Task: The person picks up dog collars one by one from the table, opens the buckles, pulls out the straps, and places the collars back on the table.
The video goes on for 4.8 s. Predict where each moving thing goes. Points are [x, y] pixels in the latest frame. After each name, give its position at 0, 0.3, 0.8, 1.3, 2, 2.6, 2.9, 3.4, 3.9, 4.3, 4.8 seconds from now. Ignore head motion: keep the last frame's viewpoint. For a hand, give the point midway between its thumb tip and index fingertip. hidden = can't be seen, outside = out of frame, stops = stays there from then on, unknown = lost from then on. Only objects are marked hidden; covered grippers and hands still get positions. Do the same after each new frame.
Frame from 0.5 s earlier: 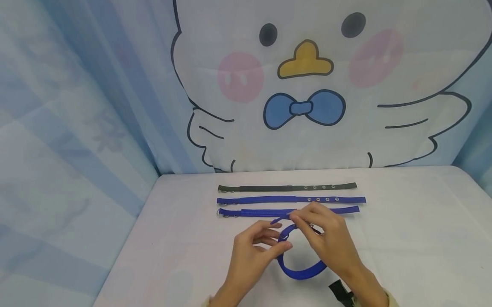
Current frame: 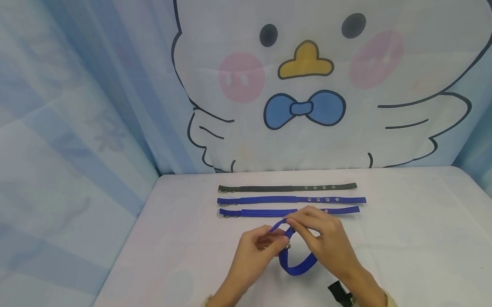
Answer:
blue dog collar: [296, 270] [297, 275] [284, 263] [284, 269] [283, 268] [288, 274] [285, 270] [288, 271] [291, 275] [291, 274] [292, 270]
left hand: [288, 232] [291, 237] [287, 235] [289, 238] [289, 234] [293, 238] [287, 232] [284, 230] [278, 231] [279, 230] [272, 225]
right hand: [289, 220] [286, 222] [285, 225] [290, 222] [291, 220] [289, 222] [289, 221] [295, 224] [301, 229] [301, 231] [308, 232]

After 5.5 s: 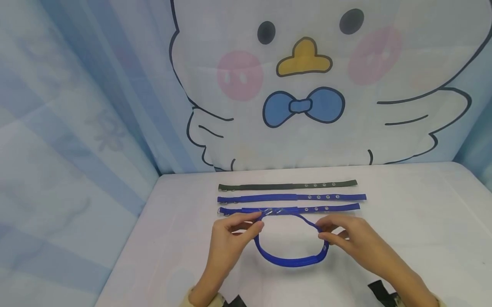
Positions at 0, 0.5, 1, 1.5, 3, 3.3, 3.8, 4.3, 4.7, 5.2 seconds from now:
blue dog collar: [291, 263] [294, 264] [295, 261] [294, 275] [301, 272] [305, 275] [295, 275] [288, 254] [290, 244] [290, 236]
left hand: [265, 218] [266, 219] [258, 215] [258, 217] [263, 221] [263, 221] [249, 211] [232, 206] [220, 205] [216, 208]
right hand: [316, 232] [320, 233] [329, 231] [332, 216] [259, 242] [260, 245] [267, 249] [284, 254] [303, 251] [325, 246]

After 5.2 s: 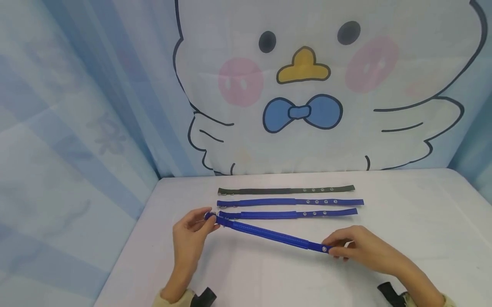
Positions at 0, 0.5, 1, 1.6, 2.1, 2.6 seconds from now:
blue dog collar: [289, 240] [290, 236] [287, 234] stops
left hand: [216, 211] [216, 216] [214, 218] [214, 221] stops
right hand: [324, 249] [342, 243] [354, 237] [358, 226] stops

